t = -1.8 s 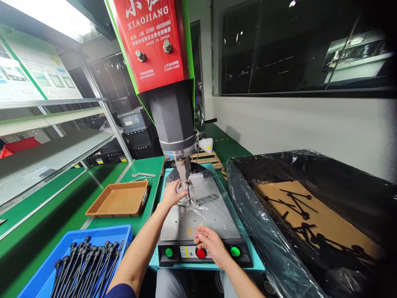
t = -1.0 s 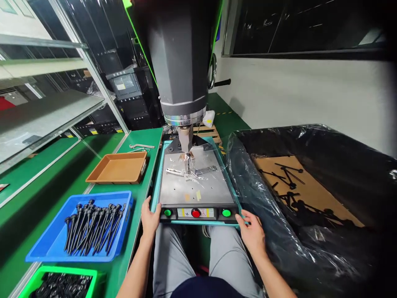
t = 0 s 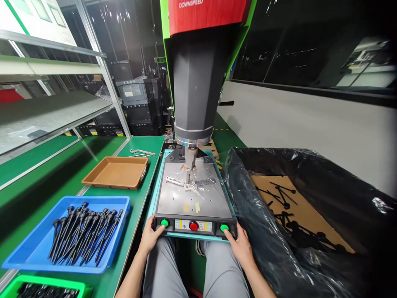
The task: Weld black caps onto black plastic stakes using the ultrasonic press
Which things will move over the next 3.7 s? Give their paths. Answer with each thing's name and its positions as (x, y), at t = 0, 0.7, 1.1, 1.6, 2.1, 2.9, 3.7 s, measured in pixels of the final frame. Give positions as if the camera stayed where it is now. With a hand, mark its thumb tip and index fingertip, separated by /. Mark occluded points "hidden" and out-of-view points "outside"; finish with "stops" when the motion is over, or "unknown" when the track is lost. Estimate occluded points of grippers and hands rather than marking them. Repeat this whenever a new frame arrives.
black plastic stake: (189, 176) (189, 176) (189, 176) (192, 171) (193, 169) (191, 215) (185, 240)
left hand: (163, 225)/(157, 214) (177, 180)/(172, 172) (180, 180)/(176, 184) (176, 176)/(174, 181) (175, 171)/(173, 176) (180, 212)/(179, 206) (185, 227)/(178, 214)
right hand: (227, 229)/(232, 219) (229, 230)/(234, 222) (201, 225)/(199, 215) (190, 172)/(195, 164) (191, 167)/(191, 164) (188, 219)/(190, 208) (182, 241)/(181, 243)

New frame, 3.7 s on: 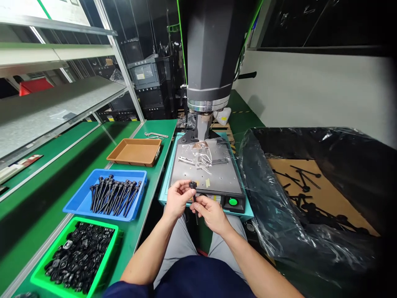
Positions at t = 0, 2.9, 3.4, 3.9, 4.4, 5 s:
black round cap: hidden hidden (117, 215) (184, 197) (199, 209) (202, 209)
black plastic stake: hidden hidden hidden (237, 230) (203, 220) (218, 239)
left hand: (195, 191)/(190, 182) (97, 240)/(96, 238) (116, 213)/(116, 211) (181, 198)/(179, 193) (195, 210)/(195, 205) (200, 213)/(200, 204)

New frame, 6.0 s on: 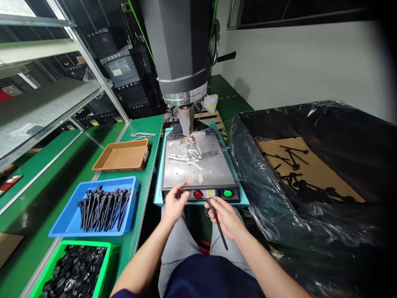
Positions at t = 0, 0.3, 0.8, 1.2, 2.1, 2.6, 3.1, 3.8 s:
black plastic stake: (218, 223) (224, 202) (201, 177) (195, 162) (192, 153) (190, 149) stops
left hand: (188, 191)/(185, 183) (173, 156)/(167, 152) (175, 154)/(173, 158) (175, 154)/(173, 158) (171, 149)/(171, 153) (169, 149)/(168, 152) (163, 149)/(162, 151) (147, 158)/(145, 157)
right hand: (210, 198)/(208, 199) (220, 180)/(219, 182) (202, 158)/(199, 159) (192, 150)/(194, 147) unknown

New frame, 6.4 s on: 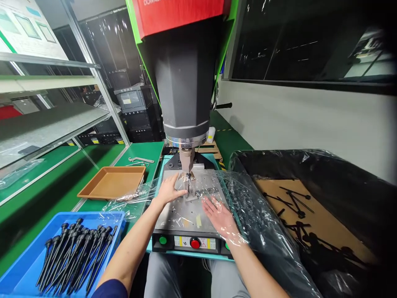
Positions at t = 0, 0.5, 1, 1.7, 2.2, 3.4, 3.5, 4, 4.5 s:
clear plastic film: (194, 201) (190, 199) (190, 199) (190, 199) (190, 199) (186, 203) (185, 203) (184, 199) (187, 199)
black plastic stake: (189, 185) (189, 185) (189, 185) (189, 185) (189, 185) (189, 185) (189, 185) (191, 179) (196, 255)
left hand: (187, 192)/(179, 173) (176, 198)/(169, 184) (156, 240)/(148, 233) (160, 238)/(154, 231) unknown
right hand: (216, 202)/(212, 198) (238, 246)/(239, 243) unknown

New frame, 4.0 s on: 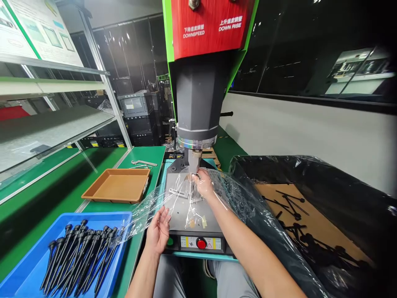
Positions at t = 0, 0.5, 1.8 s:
clear plastic film: (191, 199) (193, 199) (184, 205)
black plastic stake: (196, 180) (204, 255) (202, 287)
left hand: (160, 213)/(162, 206) (158, 215)/(163, 214) (207, 294)/(208, 294)
right hand: (194, 175)/(193, 173) (199, 242)/(199, 236) (195, 270)/(196, 250)

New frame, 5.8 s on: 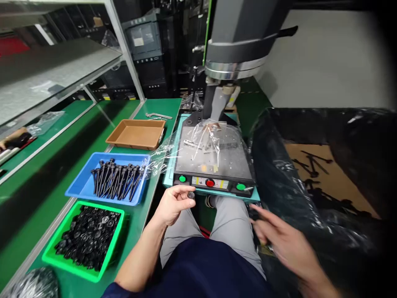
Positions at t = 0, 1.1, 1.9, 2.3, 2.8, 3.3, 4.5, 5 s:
black round cap: (191, 195) (218, 200) hidden hidden hidden hidden hidden hidden
black plastic stake: hidden (223, 211) (216, 192) (246, 176) (217, 168) (218, 146) hidden (212, 134)
left hand: (195, 203)/(192, 189) (216, 202)/(219, 194) (194, 170)/(191, 171) (180, 162)/(180, 163) (199, 162)/(198, 158) (200, 162)/(201, 161) (199, 161)/(200, 161) (197, 162)/(199, 162)

